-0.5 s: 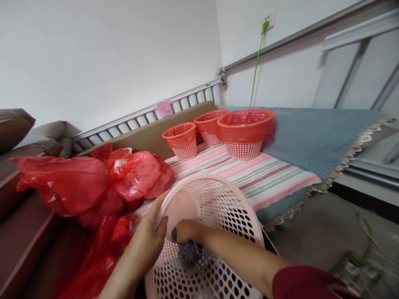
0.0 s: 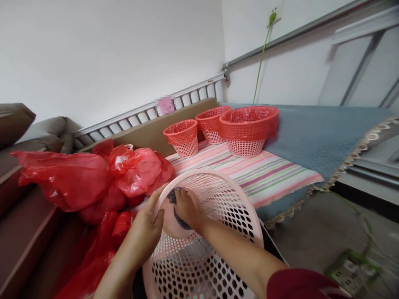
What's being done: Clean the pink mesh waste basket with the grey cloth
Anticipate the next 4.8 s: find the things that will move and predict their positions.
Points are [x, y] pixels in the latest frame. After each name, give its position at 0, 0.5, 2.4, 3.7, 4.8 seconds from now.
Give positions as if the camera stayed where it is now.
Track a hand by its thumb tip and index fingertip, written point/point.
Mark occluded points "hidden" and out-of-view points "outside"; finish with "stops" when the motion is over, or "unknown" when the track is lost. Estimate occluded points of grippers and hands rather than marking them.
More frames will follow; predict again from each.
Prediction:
pink mesh waste basket: [201, 234] [192, 237] [189, 237] [190, 237] [192, 240]
grey cloth: [178, 212] hidden [175, 202] [176, 223] [193, 221]
left hand: [163, 208]/[168, 185] [155, 204]/[161, 181] [153, 204]/[160, 186] [154, 204]/[161, 186] [160, 207]/[166, 189]

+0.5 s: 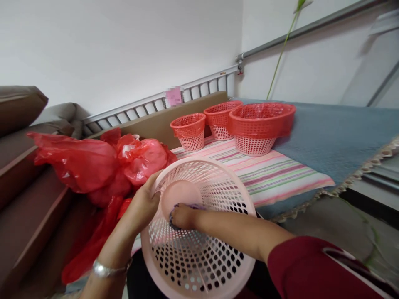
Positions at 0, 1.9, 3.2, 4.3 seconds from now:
grey cloth: hidden [178, 193] [177, 213] [194, 213]
left hand: [162, 192]/[168, 171] [160, 192]/[166, 175] [160, 192]/[168, 176] [166, 195]/[173, 179]

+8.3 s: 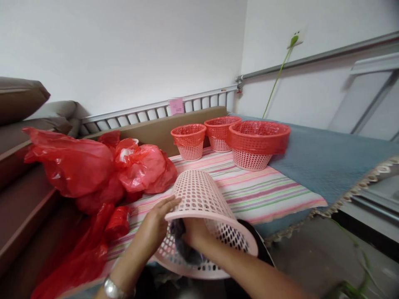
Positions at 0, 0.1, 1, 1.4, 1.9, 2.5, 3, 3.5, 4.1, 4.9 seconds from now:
pink mesh waste basket: [203, 221] [195, 215] [185, 236] [173, 233] [167, 235] [165, 244] [163, 240] hidden hidden [177, 237]
grey cloth: hidden [181, 255] [201, 194] [217, 202] [206, 205] [187, 205] [196, 188] [164, 225] [173, 203] [200, 181]
left hand: [161, 217]/[180, 198] [155, 210]/[174, 192] [153, 240]/[129, 224] [188, 243]/[175, 209] [202, 263]/[195, 222] [211, 288]/[205, 244] [198, 264]/[192, 225] unknown

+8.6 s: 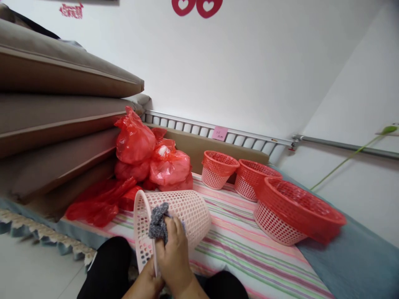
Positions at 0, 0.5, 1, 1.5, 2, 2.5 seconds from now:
grey cloth: [159, 222] [210, 215] [202, 211] [158, 213] [202, 207] [150, 221]
right hand: [163, 237]/[161, 217] [211, 201]/[212, 199] [199, 202]/[201, 203] [160, 226]/[158, 206] [206, 204]/[206, 196] [158, 234]/[155, 212]

